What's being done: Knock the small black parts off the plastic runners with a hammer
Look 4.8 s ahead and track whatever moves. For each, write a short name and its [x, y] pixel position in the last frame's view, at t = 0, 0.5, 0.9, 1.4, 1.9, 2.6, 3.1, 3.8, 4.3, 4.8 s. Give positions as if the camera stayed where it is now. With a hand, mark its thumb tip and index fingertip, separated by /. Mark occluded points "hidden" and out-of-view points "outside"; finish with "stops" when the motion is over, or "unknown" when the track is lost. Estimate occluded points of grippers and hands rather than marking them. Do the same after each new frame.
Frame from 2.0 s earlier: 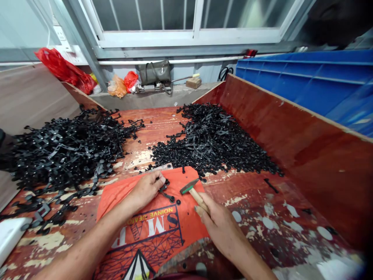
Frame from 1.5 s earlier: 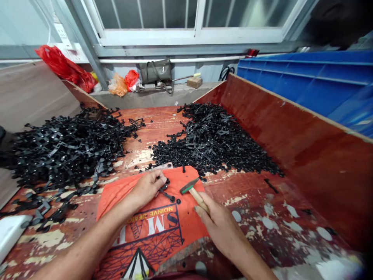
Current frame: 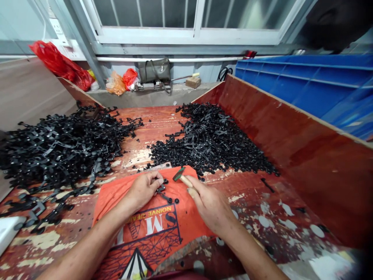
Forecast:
green-headed hammer with wooden handle: [188, 183] [186, 181] [179, 182] [185, 177] [182, 177] [177, 182] [195, 202] [209, 207] [206, 212] [207, 207]
black plastic runner: [163, 191] [162, 190] [162, 190] [163, 189] [163, 189] [162, 192] [173, 218] [165, 207] [172, 205] [172, 204]
left hand: [165, 180]/[162, 186] [165, 179]/[163, 185] [164, 177]/[163, 182] [167, 177]/[162, 179] [163, 178]/[160, 177] [161, 178]/[160, 177] [176, 195]/[171, 186] [171, 200]/[168, 203] [175, 197]/[175, 200] [173, 194]/[171, 194]
right hand: [191, 188]/[182, 176] [190, 186]/[181, 173] [182, 187]/[173, 175] [188, 182]/[180, 169] [184, 185]/[176, 167] [182, 186]/[174, 172] [179, 201]/[178, 191] [211, 211]/[201, 202] [210, 218]/[198, 204] [207, 213]/[197, 191]

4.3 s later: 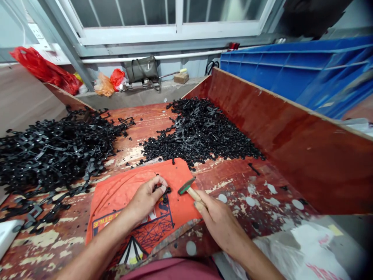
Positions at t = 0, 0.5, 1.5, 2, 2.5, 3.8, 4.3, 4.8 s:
green-headed hammer with wooden handle: [196, 198] [193, 191] [181, 197] [181, 196] stops
handful of small black plastic parts: hidden hidden hidden hidden [163, 150] [135, 189] stops
right hand: [199, 202]/[188, 191] [194, 197]/[183, 178] [188, 203]/[175, 190] [188, 205]/[178, 192] [187, 203]/[177, 192] [186, 200]/[178, 190] [187, 203]/[178, 192] [184, 197]/[179, 192]

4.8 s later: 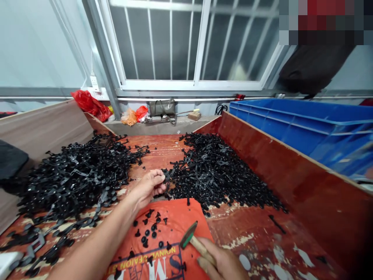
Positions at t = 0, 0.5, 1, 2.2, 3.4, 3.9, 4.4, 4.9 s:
green-headed hammer with wooden handle: [199, 247] [171, 218] [154, 255] [149, 271] outside outside outside [135, 275]
black plastic runner: [166, 179] [147, 233] [129, 242] outside outside outside outside outside
left hand: [170, 176]/[164, 178] [149, 220]/[147, 221] [108, 265]/[122, 241] outside outside outside outside outside
right hand: [203, 253]/[195, 244] [163, 227]/[162, 221] [131, 232]/[137, 237] outside [179, 276]/outside [163, 273]/outside outside/[132, 268] outside/[125, 261]

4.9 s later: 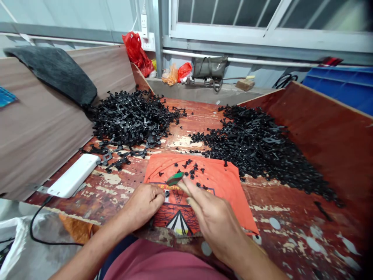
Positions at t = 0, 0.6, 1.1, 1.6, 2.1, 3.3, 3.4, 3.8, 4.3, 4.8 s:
green-headed hammer with wooden handle: [186, 191] [215, 195] [207, 209] [223, 200] [224, 204] [226, 197] [224, 200] [226, 204] [210, 202] [207, 204]
black plastic runner: [159, 204] [178, 201] [184, 208] [183, 193] [179, 193] stops
left hand: [161, 196]/[155, 205] [178, 197]/[173, 209] [194, 194]/[183, 184] [184, 193]/[177, 203] [188, 194]/[183, 202] [183, 196]/[180, 200] stops
right hand: [189, 201]/[179, 179] [219, 202]/[209, 183] [201, 215]/[200, 215] [225, 206]/[214, 191] [226, 211]/[215, 196] [225, 206]/[216, 184] [228, 205]/[217, 183] [228, 213]/[215, 190] [217, 213]/[208, 189] [214, 213]/[206, 190]

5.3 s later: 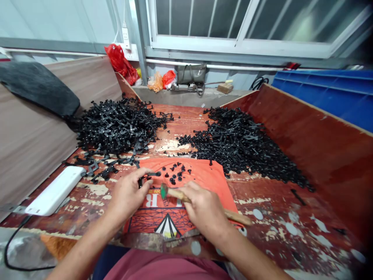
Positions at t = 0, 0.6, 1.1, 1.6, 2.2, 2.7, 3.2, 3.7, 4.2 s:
green-headed hammer with wooden handle: [195, 202] [190, 205] [191, 191] [194, 193] [193, 182] [199, 172] [201, 175] [209, 194] [213, 184]
black plastic runner: [146, 177] [162, 179] [158, 165] [162, 171] [153, 154] [160, 162] [142, 163] [149, 172] [146, 177]
left hand: [152, 181]/[154, 178] [161, 181]/[164, 185] [161, 167]/[162, 171] [162, 173]/[165, 175] [159, 158]/[160, 158] [164, 164]/[163, 166] [148, 164]/[148, 164] [154, 173]/[153, 177] [152, 179]/[154, 180]
right hand: [189, 198]/[181, 196] [182, 203]/[182, 209] [186, 191]/[179, 190] [186, 190]/[182, 193] [184, 180]/[182, 183] [193, 170]/[185, 173] [187, 170]/[187, 174] [202, 190]/[196, 193] [207, 182]/[195, 180]

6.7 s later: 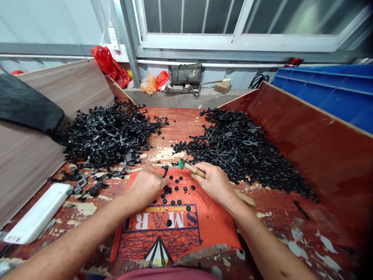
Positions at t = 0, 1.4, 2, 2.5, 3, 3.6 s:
green-headed hammer with wooden handle: [205, 177] [197, 205] [159, 202] [170, 208] [150, 222] [152, 223]
black plastic runner: [165, 179] [126, 203] [126, 221] [126, 224] [123, 228] [113, 240]
left hand: [160, 183]/[162, 185] [128, 201]/[126, 211] [133, 210]/[136, 215] [131, 221]/[133, 219] [130, 227]/[128, 229] [107, 243]/[127, 235]
right hand: [194, 174]/[191, 174] [183, 201]/[182, 204] [150, 207]/[145, 209] [161, 212]/[157, 212] [158, 229]/[140, 211] [159, 226]/[142, 213]

